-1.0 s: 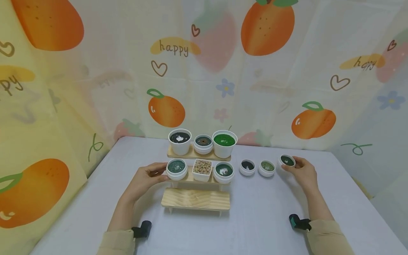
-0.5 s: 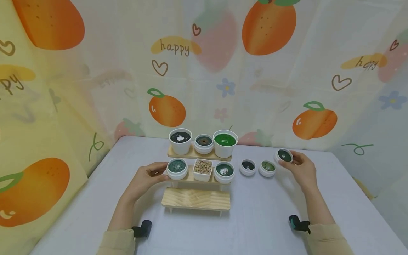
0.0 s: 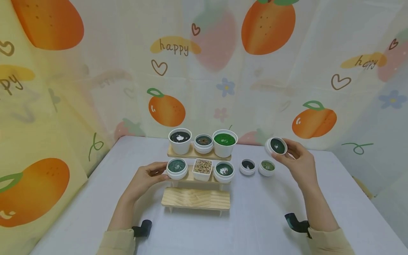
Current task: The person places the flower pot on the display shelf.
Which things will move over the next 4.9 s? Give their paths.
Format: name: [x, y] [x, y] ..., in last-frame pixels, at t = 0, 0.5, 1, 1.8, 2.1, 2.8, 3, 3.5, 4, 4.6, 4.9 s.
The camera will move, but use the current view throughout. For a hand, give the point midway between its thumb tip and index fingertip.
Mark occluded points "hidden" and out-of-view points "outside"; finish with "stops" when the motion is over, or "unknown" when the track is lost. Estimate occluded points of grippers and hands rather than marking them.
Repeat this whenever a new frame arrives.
white pot with dark green filling: [276, 147] [258, 148] [233, 159] [188, 184] [182, 191] [178, 196] stops
right hand: [273, 146] [254, 148] [229, 159] [185, 183] [178, 190] [175, 194] [174, 194] [173, 195] [174, 194] [193, 189] [214, 176]

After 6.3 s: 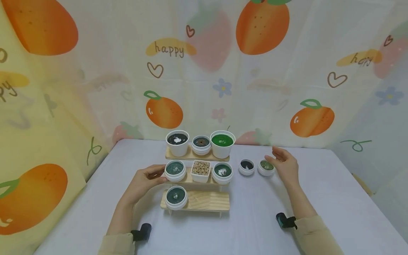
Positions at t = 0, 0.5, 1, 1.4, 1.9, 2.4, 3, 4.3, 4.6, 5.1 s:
white pot with light green filling: [266, 167] [266, 167] [266, 168] [266, 167] [267, 166] [265, 160] [258, 157] [235, 174] [220, 185] [207, 198]
right hand: [265, 152] [264, 159] [262, 164] [262, 165] [262, 164] [260, 158] [254, 156] [231, 173] [216, 184] [203, 196]

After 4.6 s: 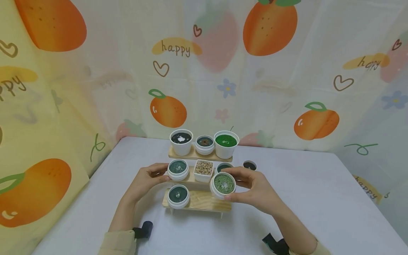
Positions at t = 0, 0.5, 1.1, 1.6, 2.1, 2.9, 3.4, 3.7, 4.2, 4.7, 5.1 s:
white pot with light green filling: [223, 185] [209, 198] [203, 199] stops
right hand: [219, 184] [205, 196] [197, 199] [196, 198] [197, 197] [218, 200] [240, 185] [249, 172] [251, 161] [247, 163] [247, 165]

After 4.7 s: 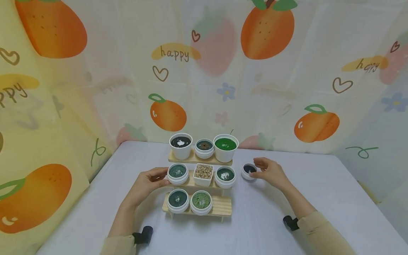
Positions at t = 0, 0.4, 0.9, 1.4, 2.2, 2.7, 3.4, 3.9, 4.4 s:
white pot with black filling: [249, 171] [249, 171] [249, 172] [249, 171] [247, 174] [245, 188] [237, 200] [230, 201] [226, 202]
right hand: [247, 166] [247, 168] [246, 169] [246, 170] [243, 173] [242, 188] [233, 198] [227, 201] [223, 201]

